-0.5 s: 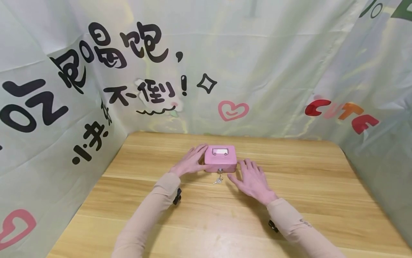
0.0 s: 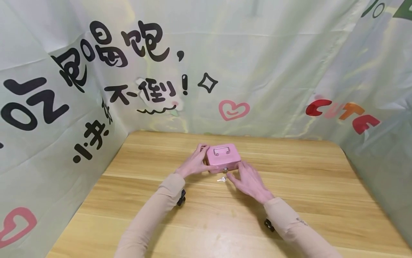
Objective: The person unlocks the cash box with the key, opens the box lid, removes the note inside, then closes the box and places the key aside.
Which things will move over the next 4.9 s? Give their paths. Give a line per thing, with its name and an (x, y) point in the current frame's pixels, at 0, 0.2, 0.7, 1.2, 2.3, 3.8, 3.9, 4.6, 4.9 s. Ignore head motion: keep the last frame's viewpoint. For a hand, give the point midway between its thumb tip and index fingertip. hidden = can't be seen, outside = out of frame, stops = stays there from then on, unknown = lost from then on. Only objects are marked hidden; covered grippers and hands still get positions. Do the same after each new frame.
pink cash box: (223, 158) (223, 158) (223, 158) (223, 158) (224, 160) (225, 167) stops
right hand: (235, 170) (235, 174) (233, 176) (233, 177) (235, 180) (242, 166) (242, 166) (244, 160) (245, 154)

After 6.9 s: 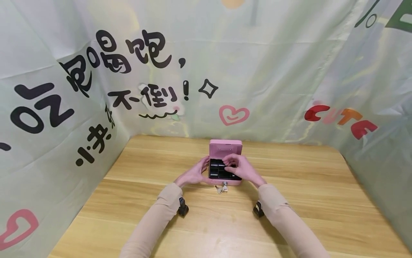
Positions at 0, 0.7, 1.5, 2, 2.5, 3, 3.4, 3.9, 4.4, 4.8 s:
black coin tray: (225, 170) (225, 169) (224, 169) (226, 165) (236, 161) (251, 162) (259, 165) (261, 167) (261, 169) (262, 170)
right hand: (228, 166) (224, 172) (225, 171) (227, 168) (237, 165) (253, 166) (260, 167) (263, 169) (262, 172) (262, 173)

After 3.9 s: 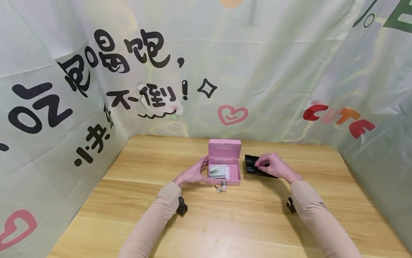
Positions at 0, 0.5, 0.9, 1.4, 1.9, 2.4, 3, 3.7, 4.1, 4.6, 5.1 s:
right hand: (261, 169) (261, 172) (261, 172) (262, 172) (254, 168) (239, 168) (230, 166) (226, 168) (225, 169) (223, 170) (226, 166)

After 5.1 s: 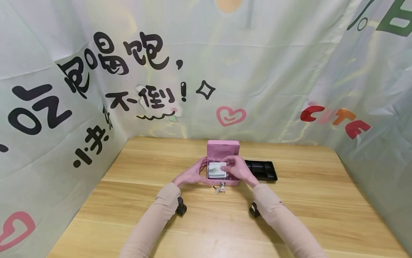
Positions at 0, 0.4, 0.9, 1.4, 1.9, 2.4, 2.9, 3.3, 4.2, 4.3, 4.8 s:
folded green banknote: (218, 170) (221, 166) (225, 168) (238, 178) (248, 187) (250, 190) stops
right hand: (224, 167) (228, 164) (234, 165) (245, 176) (255, 183) (257, 187) (257, 189) stops

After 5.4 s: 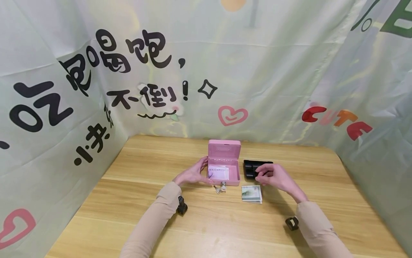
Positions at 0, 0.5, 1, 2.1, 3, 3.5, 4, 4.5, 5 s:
folded purple banknote: (218, 173) (218, 173) (218, 173) (218, 173) (218, 173) (218, 171) (221, 167) (229, 164) (239, 166)
right hand: (260, 177) (248, 170) (235, 166) (226, 169) (225, 169) (225, 168) (229, 162) (235, 160) (247, 160)

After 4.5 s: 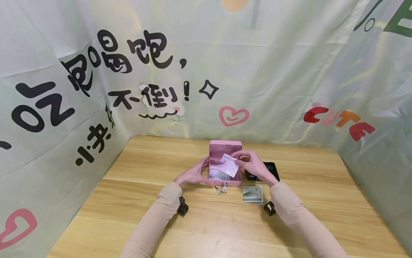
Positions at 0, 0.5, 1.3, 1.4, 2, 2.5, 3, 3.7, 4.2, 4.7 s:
folded purple banknote: (230, 165) (240, 166) (262, 176) (264, 177) (274, 183) (276, 190) (275, 194) stops
right hand: (236, 160) (248, 161) (271, 170) (274, 171) (283, 176) (283, 182) (281, 187) stops

